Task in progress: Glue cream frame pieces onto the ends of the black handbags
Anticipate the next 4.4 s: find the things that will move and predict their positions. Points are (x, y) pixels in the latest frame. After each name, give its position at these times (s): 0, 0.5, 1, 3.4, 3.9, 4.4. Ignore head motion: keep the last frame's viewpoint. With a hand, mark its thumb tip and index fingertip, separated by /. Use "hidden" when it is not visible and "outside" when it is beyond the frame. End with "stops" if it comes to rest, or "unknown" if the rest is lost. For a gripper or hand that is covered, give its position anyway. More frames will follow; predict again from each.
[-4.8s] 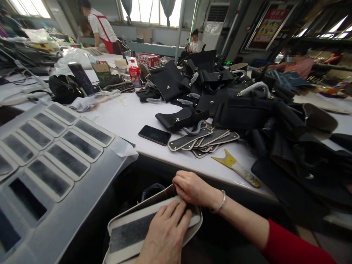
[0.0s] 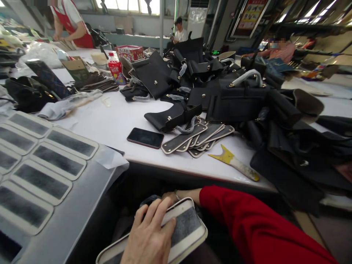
black handbag with cream-edged panel: (157, 238) (160, 235) (157, 238) (151, 253) outside (152, 258)
left hand: (168, 225)/(174, 223) (167, 222)/(177, 200) (167, 226)/(182, 208) (132, 215)/(136, 218) unknown

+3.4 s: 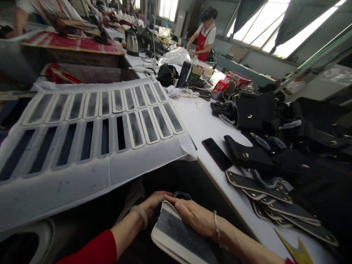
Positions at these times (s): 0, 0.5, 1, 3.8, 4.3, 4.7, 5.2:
black handbag with cream-edged panel: (186, 238) (183, 237) (198, 245) hidden hidden hidden (200, 240)
right hand: (176, 203)/(165, 196) (168, 204)/(159, 196) (189, 217)/(179, 201) outside unknown

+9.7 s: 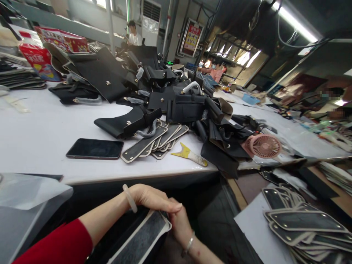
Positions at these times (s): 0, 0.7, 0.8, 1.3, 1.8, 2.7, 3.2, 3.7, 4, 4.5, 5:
black handbag with cream-edged panel: (140, 241) (127, 261) (127, 260) (134, 250) (133, 248) (121, 257) outside (126, 260) outside (129, 256) outside
yellow notched scraper: (190, 155) (195, 163) (206, 182) (185, 245) (181, 246) (163, 249) outside (175, 213) (172, 213) (156, 197) (165, 198)
left hand: (183, 208)/(170, 234) (166, 235)/(176, 226) (166, 237)/(177, 224) (170, 235)/(180, 201) (170, 231)/(178, 198) (166, 198)/(171, 193) (156, 207)/(162, 203) (156, 206)/(163, 202) (156, 206)/(163, 202) (156, 208)/(161, 216) (158, 208)/(160, 216)
right hand: (163, 198)/(162, 202) (198, 167)/(192, 164) (202, 184)/(197, 179) (177, 231)/(181, 241) (173, 230)/(173, 239) (157, 221)/(156, 255) (176, 247)/outside (168, 214)/(161, 216) (168, 212)/(160, 204) (148, 198)/(147, 217) unknown

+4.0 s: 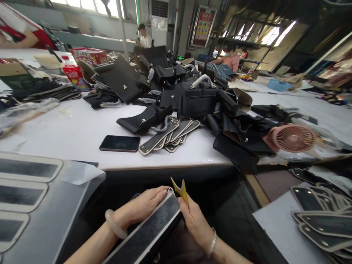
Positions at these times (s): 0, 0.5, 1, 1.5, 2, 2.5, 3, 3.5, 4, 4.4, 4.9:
black handbag with cream-edged panel: (144, 231) (149, 227) (150, 231) (153, 227) (156, 219) (156, 222) (152, 232) (140, 247) (143, 244) stops
yellow notched scraper: (184, 198) (170, 186) (178, 186) (187, 186) (176, 183) (178, 186) (180, 192) (182, 201) (187, 186) (182, 186) hidden
left hand: (169, 190)/(176, 188) (169, 191)/(173, 199) (170, 191)/(173, 199) (167, 191)/(163, 178) (167, 190)/(169, 185) (167, 190)/(170, 193) (166, 194)/(167, 201) (168, 188)/(173, 201) (168, 195)/(174, 201) (169, 194)/(173, 201) (168, 193)/(168, 205)
right hand: (179, 196)/(173, 190) (163, 186)/(163, 201) unknown

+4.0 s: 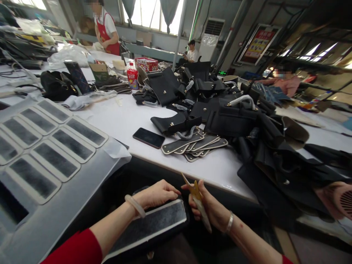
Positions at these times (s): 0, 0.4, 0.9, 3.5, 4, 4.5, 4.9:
black handbag with cream-edged panel: (146, 229) (147, 228) (145, 228) hidden hidden hidden (116, 240)
yellow notched scraper: (198, 199) (193, 197) hidden (93, 215) (95, 217) (97, 216) (102, 212)
right hand: (199, 180)/(184, 192) (180, 194)/(178, 190) unknown

